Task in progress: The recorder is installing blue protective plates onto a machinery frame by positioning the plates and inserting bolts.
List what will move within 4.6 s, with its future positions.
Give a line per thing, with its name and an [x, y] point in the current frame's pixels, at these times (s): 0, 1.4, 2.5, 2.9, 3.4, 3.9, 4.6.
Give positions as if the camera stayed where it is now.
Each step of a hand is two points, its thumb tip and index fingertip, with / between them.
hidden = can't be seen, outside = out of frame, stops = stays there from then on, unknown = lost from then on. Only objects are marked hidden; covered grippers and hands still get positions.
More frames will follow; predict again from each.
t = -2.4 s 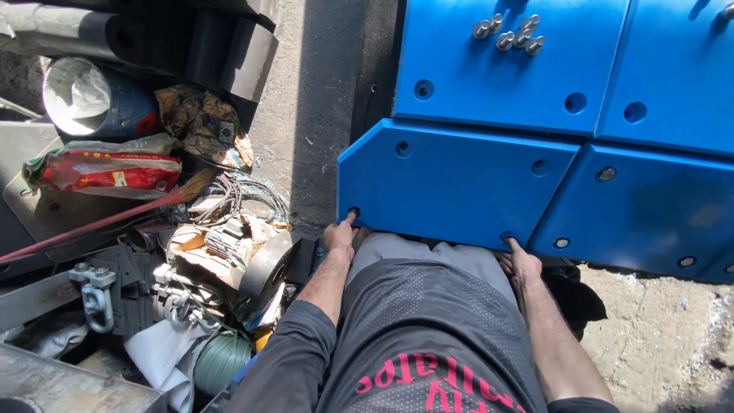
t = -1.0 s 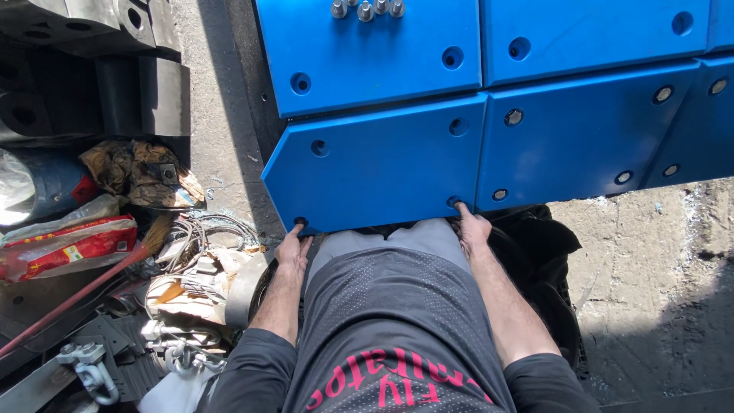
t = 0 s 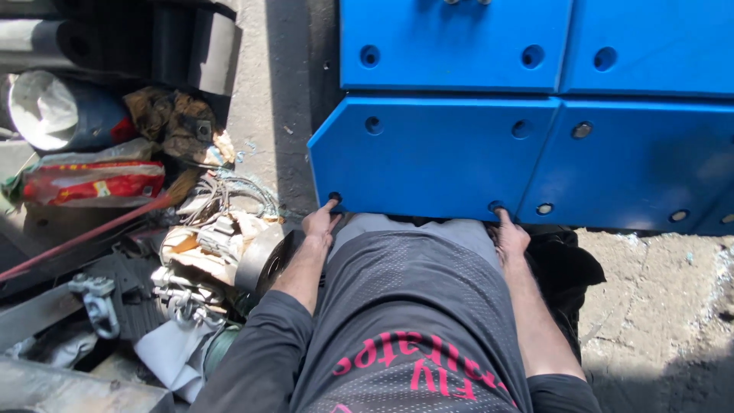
steel bolt: [494, 4] [494, 4] [494, 4] [494, 4] [513, 34] [544, 152] [527, 129]
steel bolt: [463, 1] [463, 1] [463, 1] [463, 1] [463, 1] [453, 26] [434, 40]
left hand: [334, 201]/[330, 208] [336, 198]/[336, 201] [335, 192]/[333, 199] [411, 57]/[405, 49] [478, 18]/outside [469, 24]/[468, 3] [388, 84]/[371, 70]
right hand: [497, 207]/[496, 220] [501, 207]/[503, 212] [499, 205]/[501, 212] [512, 51]/[523, 47] [504, 27]/[517, 27] [539, 148]/[547, 139] [522, 129]/[538, 119]

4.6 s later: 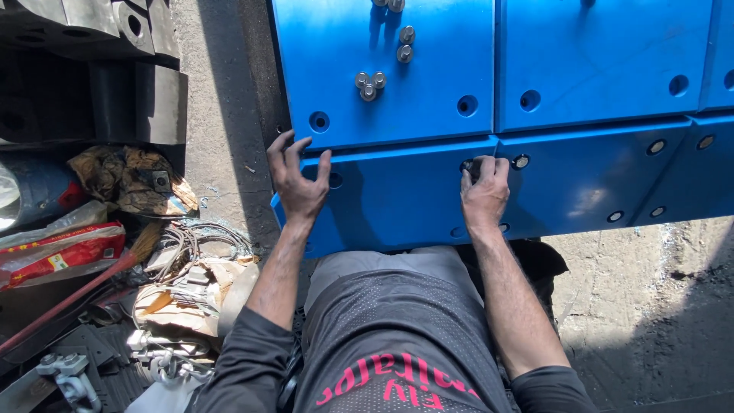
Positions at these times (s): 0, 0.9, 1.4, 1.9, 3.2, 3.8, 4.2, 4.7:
blue plate with cut corner: [388, 200] [386, 200] [383, 200] [385, 199] [388, 202] [383, 204] [383, 204] [356, 215]
left hand: [329, 155]/[309, 142] [304, 209]/[271, 196] [305, 210]/[273, 198] [305, 209]/[274, 197] [306, 211]/[275, 199] [308, 213]/[278, 203] [308, 213]/[279, 202] [352, 124]/[340, 112]
right hand: [464, 173]/[476, 163] [458, 170]/[470, 165] [458, 164]/[474, 167] [459, 159]/[474, 168] [455, 163]/[474, 167] [462, 157]/[475, 173] [460, 162]/[479, 169] [459, 165]/[475, 174]

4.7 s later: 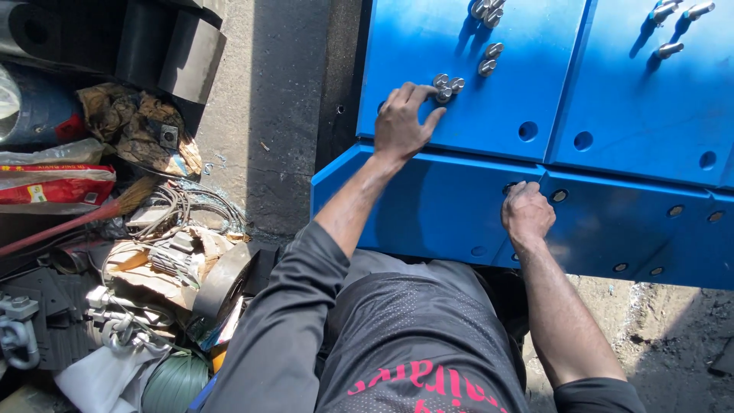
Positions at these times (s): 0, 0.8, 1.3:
steel bolt: [443, 95] [358, 185] [367, 164]
left hand: [440, 110]/[432, 94] [363, 183]/[358, 177] [372, 172]/[366, 163]
right hand: [516, 182]/[525, 195] [506, 176]/[514, 189] [508, 172]/[509, 189]

